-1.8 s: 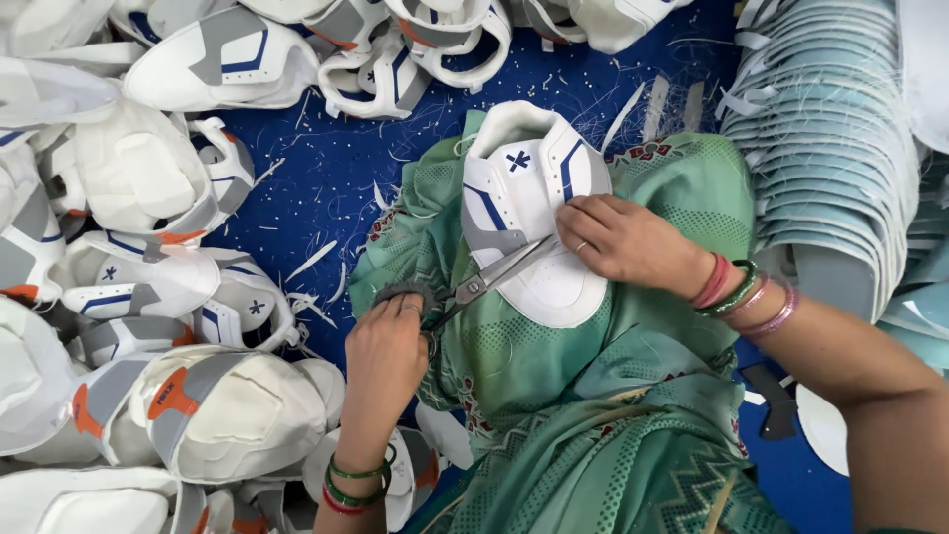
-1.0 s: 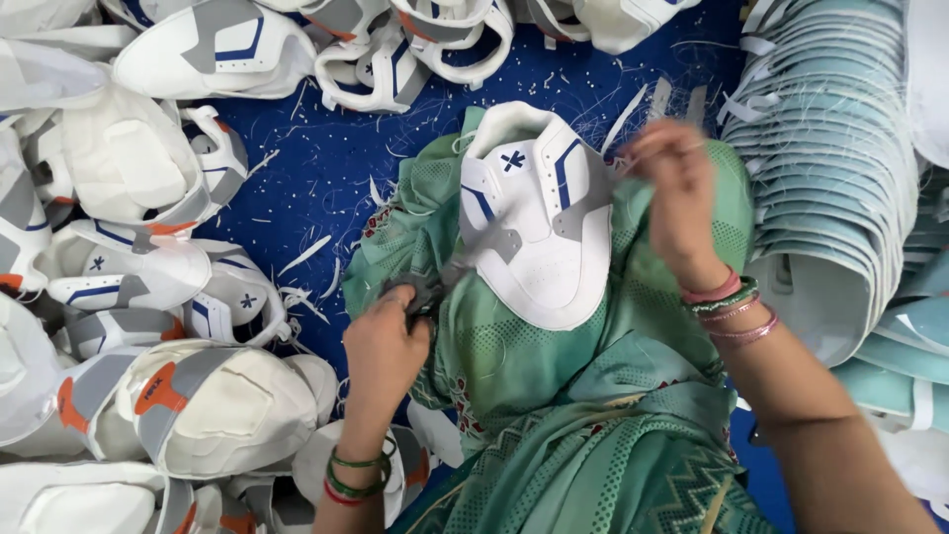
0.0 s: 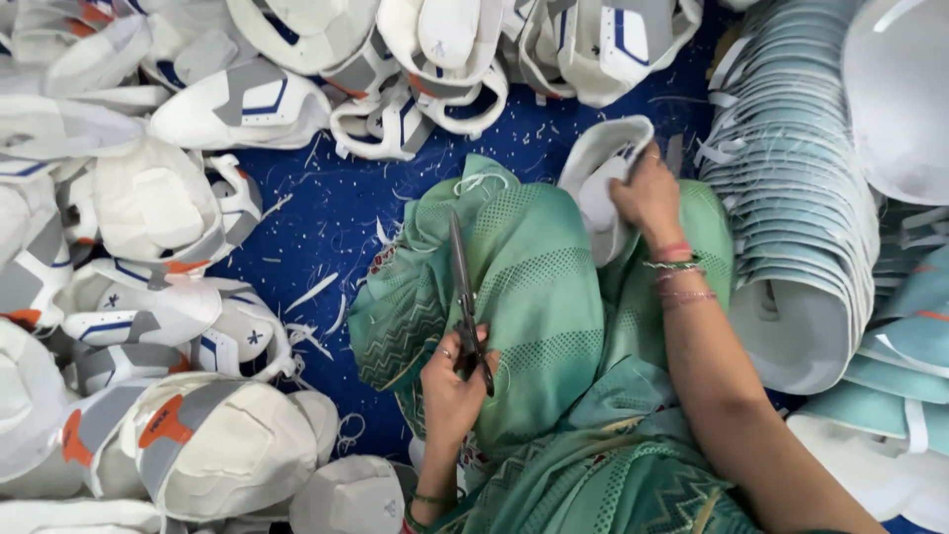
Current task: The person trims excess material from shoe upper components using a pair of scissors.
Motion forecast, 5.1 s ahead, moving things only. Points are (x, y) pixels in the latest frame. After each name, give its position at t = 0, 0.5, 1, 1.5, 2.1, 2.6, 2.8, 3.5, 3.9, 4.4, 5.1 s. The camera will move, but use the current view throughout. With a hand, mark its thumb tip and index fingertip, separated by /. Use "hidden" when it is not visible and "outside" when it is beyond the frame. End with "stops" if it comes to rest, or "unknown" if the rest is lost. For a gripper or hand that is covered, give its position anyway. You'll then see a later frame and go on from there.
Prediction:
metal scissors: (466, 304) (453, 299) (437, 293) (423, 286) (432, 344) (444, 344) (449, 340) (414, 257) (385, 272) (390, 267) hidden
white and grey shoe upper: (605, 185) (532, 236) (505, 257) (514, 255) (517, 248) (519, 246) (521, 244) (530, 250) (523, 244) (513, 243) (325, 276)
left hand: (492, 356)/(479, 335) (524, 344)/(485, 311) (488, 328)/(470, 314) (467, 322)/(442, 305) (378, 384)/(376, 349) (398, 388)/(392, 360) (403, 390)/(400, 360) (474, 295)/(456, 287) (468, 304)/(446, 295) (474, 302)/(455, 284) (290, 366)/(293, 344)
right hand: (616, 179)/(648, 143) (599, 261)/(633, 206) (509, 304)/(496, 287) (512, 273)/(515, 268) (517, 268)/(516, 268) (520, 260)/(523, 258) (524, 262)/(524, 264) (635, 309)/(625, 300) (595, 264)/(573, 235) (587, 260)/(568, 244) (595, 245)/(584, 239)

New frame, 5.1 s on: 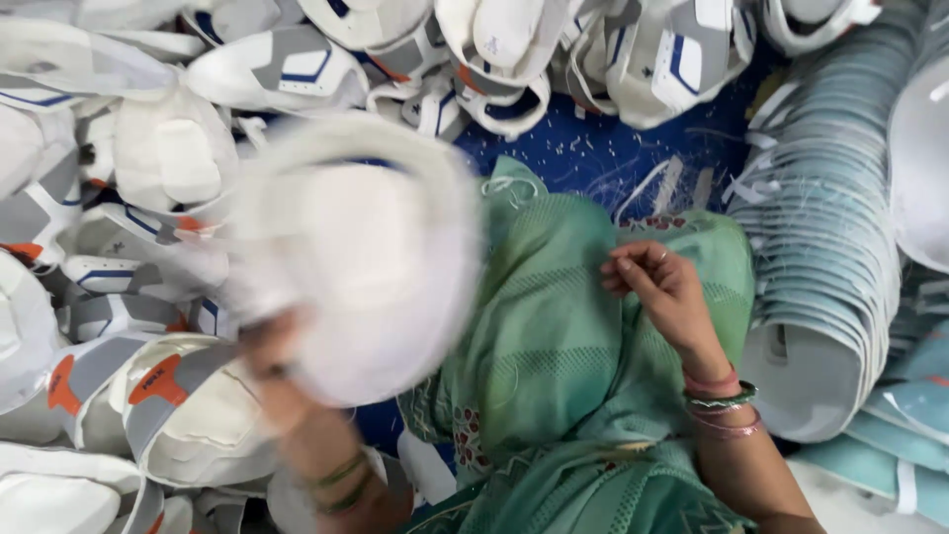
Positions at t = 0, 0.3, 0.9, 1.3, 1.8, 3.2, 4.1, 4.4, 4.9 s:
metal scissors: hidden hidden (386, 278) (490, 264) (544, 92) (458, 250) (487, 332) (496, 329) (504, 326)
white and grey shoe upper: (501, 37) (501, 37) outside (668, 30) (659, 14) (614, 253) (672, 225) (654, 228) (648, 228)
left hand: (314, 343)/(317, 321) (124, 501)/(126, 490) (451, 319)/(440, 302) (496, 290)/(505, 263) (536, 151)/(540, 151) (511, 280)/(501, 274) (436, 366)/(435, 332) (438, 359)/(444, 329) (446, 360)/(450, 325)
right hand: (626, 261)/(615, 254) (577, 193)/(572, 179) (559, 79)/(562, 103) (671, 143)/(644, 142) (686, 149)/(663, 138) (610, 291)/(613, 260) (594, 299)/(594, 289) (594, 294)/(598, 285) (651, 283)/(643, 277)

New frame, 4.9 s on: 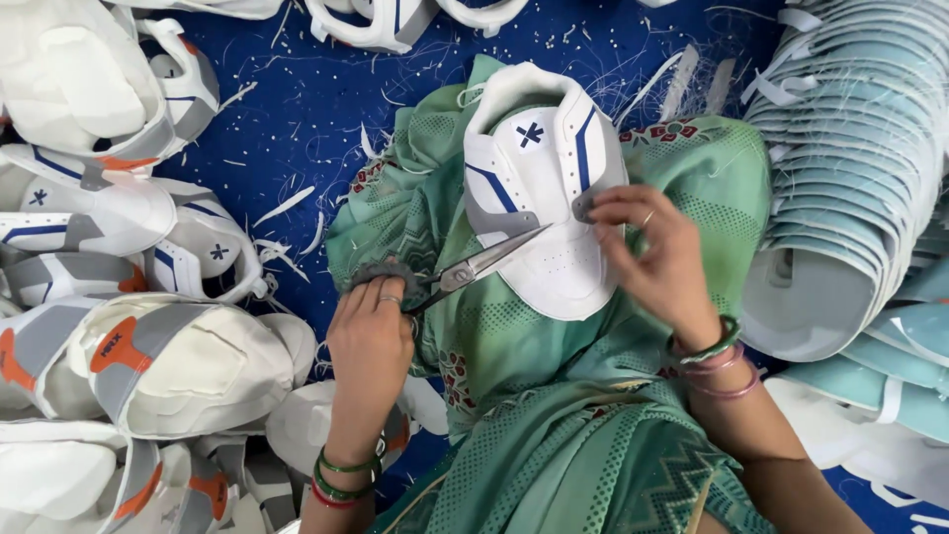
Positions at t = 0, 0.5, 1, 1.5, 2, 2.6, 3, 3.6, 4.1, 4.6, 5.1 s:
metal scissors: (457, 276) (472, 269) (430, 253) (450, 231) (435, 198) (399, 189) (384, 260) (426, 299) (398, 277) (437, 260) (387, 286)
white and grey shoe upper: (544, 190) (540, 201) (537, 208) (573, 167) (541, 214) (544, 211) (535, 221) (547, 206) (549, 207) (558, 203) (558, 199)
left hand: (396, 315)/(397, 278) (404, 295)/(412, 272) (438, 305)/(438, 285) (514, 281)/(481, 243) (486, 250)/(472, 239) (452, 219)/(437, 205) (427, 287)/(410, 274) (370, 344)/(365, 310) (418, 332)/(403, 306) (486, 301)/(466, 278) (398, 326)/(388, 300)
right hand: (609, 225)/(601, 218) (582, 237)/(586, 230) (577, 219)/(573, 176) (659, 171)/(654, 104) (542, 242)/(539, 202) (515, 246)/(512, 235) (517, 246)/(506, 232) (516, 235)/(525, 221) (540, 271)/(521, 258) (486, 243)/(458, 227) (510, 242)/(501, 263)

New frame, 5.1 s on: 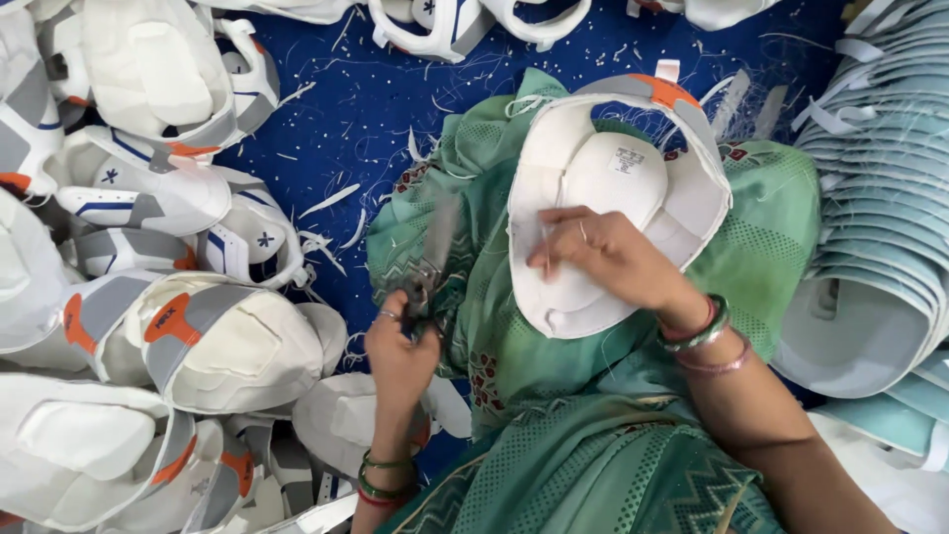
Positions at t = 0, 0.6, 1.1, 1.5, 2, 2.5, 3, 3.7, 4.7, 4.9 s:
metal scissors: (426, 277) (441, 274) (447, 287) (444, 285) (472, 212) (527, 233) (563, 297) (519, 233) (403, 205) (439, 197)
white and grey shoe upper: (611, 205) (613, 199) (609, 201) (605, 200) (613, 200) (641, 174) (760, 144) (761, 193) (627, 217) (589, 208)
left hand: (433, 318)/(426, 291) (450, 321)/(441, 283) (391, 335)/(384, 298) (393, 337)/(385, 305) (529, 266)/(505, 247) (579, 287)/(557, 265) (517, 311)/(520, 288) (579, 283)/(551, 241) (482, 248)/(462, 240) (502, 267)/(475, 241)
right hand: (559, 243)/(548, 263) (546, 206)/(542, 205) (550, 202)/(547, 203) (547, 201)/(545, 202) (621, 383)/(598, 376) (743, 215)/(661, 192) (739, 205)/(706, 194) (703, 217)/(657, 217) (679, 216)/(688, 164) (660, 218)/(653, 184)

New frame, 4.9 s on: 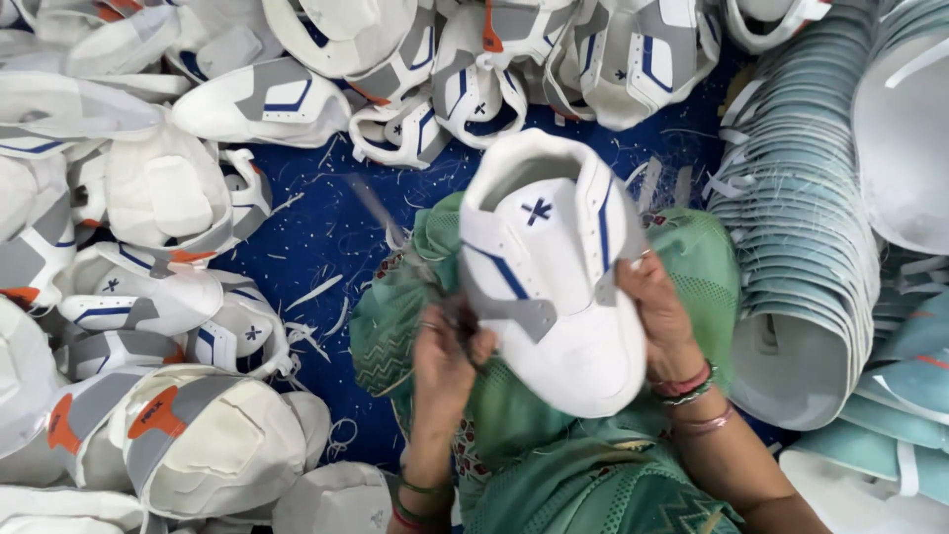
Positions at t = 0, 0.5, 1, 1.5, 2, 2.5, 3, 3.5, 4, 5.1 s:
metal scissors: (423, 274) (421, 271) (419, 267) (602, 85) (632, 14) (481, 216) (501, 280) (480, 308) (479, 304) (494, 300)
white and grey shoe upper: (641, 56) (641, 56) (677, 45) (730, 77) (739, 224) (586, 208) (555, 235) (557, 231) (558, 233) (556, 240)
left hand: (484, 330)/(458, 310) (284, 362)/(278, 346) (478, 325)/(464, 291) (586, 155)/(586, 154) (626, 125)/(622, 92) (531, 255)/(514, 256) (531, 328)/(517, 315) (427, 342)/(428, 302) (429, 343)/(430, 310) (431, 326)/(442, 303)
right hand: (613, 272)/(604, 245) (648, 155)/(654, 140) (653, 119)/(651, 116) (703, 151)/(707, 160) (785, 248)/(774, 234) (692, 183)/(701, 152) (560, 286)/(561, 258) (578, 261)/(581, 261) (682, 214)/(692, 195) (596, 264)/(590, 252)

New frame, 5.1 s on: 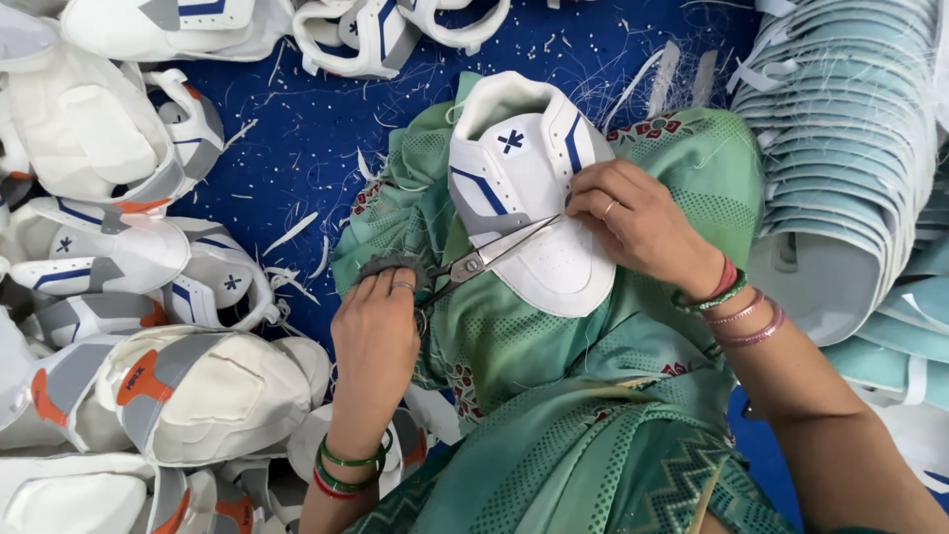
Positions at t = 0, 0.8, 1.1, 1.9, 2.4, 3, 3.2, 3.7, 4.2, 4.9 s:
metal scissors: (467, 267) (445, 258) (430, 265) (431, 224) (425, 279) (426, 283) (431, 278) (432, 283) (439, 293) (439, 298)
white and grey shoe upper: (534, 193) (542, 200) (517, 177) (556, 192) (549, 186) (548, 184) (546, 185) (545, 191) stops
left hand: (400, 303)/(408, 277) (448, 308)/(437, 286) (476, 307)/(451, 280) (488, 261)/(463, 242) (370, 319)/(364, 285) (371, 330)/(367, 298) (374, 317)/(374, 296) (378, 334)/(374, 303) (387, 344)/(380, 309) (385, 346)/(384, 319)
right hand: (581, 220)/(573, 209) (492, 227)/(494, 158) (551, 200)/(556, 172) (548, 232)/(525, 198) (539, 211)/(537, 204) (532, 208)/(532, 208) (549, 228)/(549, 232) (546, 236)/(536, 227) (545, 215)/(540, 207) (539, 218)/(537, 218)

